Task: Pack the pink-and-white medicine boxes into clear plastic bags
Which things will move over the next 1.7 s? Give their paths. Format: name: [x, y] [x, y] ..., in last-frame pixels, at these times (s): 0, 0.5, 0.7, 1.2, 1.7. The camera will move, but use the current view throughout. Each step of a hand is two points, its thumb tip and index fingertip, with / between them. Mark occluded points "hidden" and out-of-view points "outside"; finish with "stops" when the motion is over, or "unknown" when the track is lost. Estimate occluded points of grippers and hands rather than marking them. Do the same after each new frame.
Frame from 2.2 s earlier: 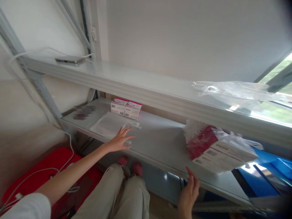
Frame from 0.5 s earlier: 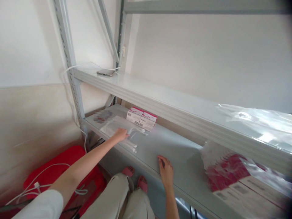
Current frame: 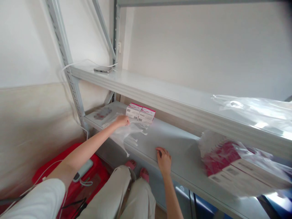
clear plastic bag: [124, 131] [128, 130] [122, 124] [55, 167] hidden
left hand: [129, 124]/[127, 125] [138, 116]/[137, 117] [121, 107]/[121, 109] [53, 156]/[52, 159] unknown
right hand: [159, 151]/[156, 149] [136, 140]/[135, 135] [135, 134]/[137, 132] [139, 123]/[138, 124] [135, 119]/[135, 115]

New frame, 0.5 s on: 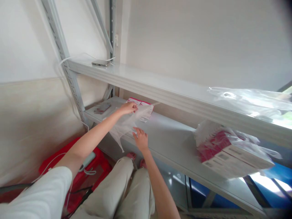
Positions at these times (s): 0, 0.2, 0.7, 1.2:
clear plastic bag: [128, 123] [122, 117] [61, 156] hidden
left hand: [137, 109]/[136, 111] [120, 101]/[120, 103] [58, 147]/[57, 150] unknown
right hand: [135, 133]/[135, 128] [135, 127]/[136, 126] [138, 117]/[137, 118] [134, 113]/[134, 110]

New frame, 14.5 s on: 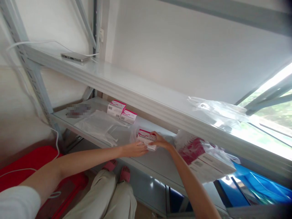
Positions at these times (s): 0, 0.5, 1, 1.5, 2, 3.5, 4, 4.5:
clear plastic bag: [136, 134] [137, 137] [144, 142] [147, 140] stops
left hand: [143, 152]/[148, 152] [145, 154]/[144, 155] [138, 136]/[142, 139] [133, 125]/[134, 127] [141, 124]/[143, 126] [143, 147]/[142, 139] [144, 146]/[143, 137] [148, 123]/[146, 124]

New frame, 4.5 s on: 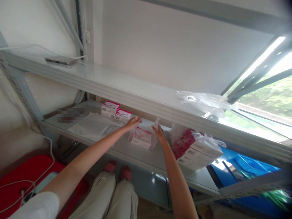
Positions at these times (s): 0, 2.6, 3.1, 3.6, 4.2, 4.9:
clear plastic bag: [142, 136] [136, 143] stops
pink-and-white medicine box: [142, 137] [137, 145] stops
left hand: [142, 119]/[141, 121] [138, 130]/[141, 131] [138, 129]/[139, 130] [140, 138]/[141, 137] [137, 130]/[139, 133] [134, 134]/[137, 135]

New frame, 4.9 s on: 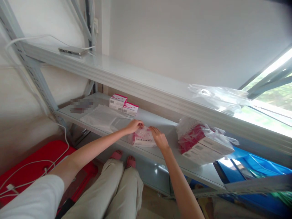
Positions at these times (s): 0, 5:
left hand: [142, 126]/[144, 127] [109, 123]/[107, 125]

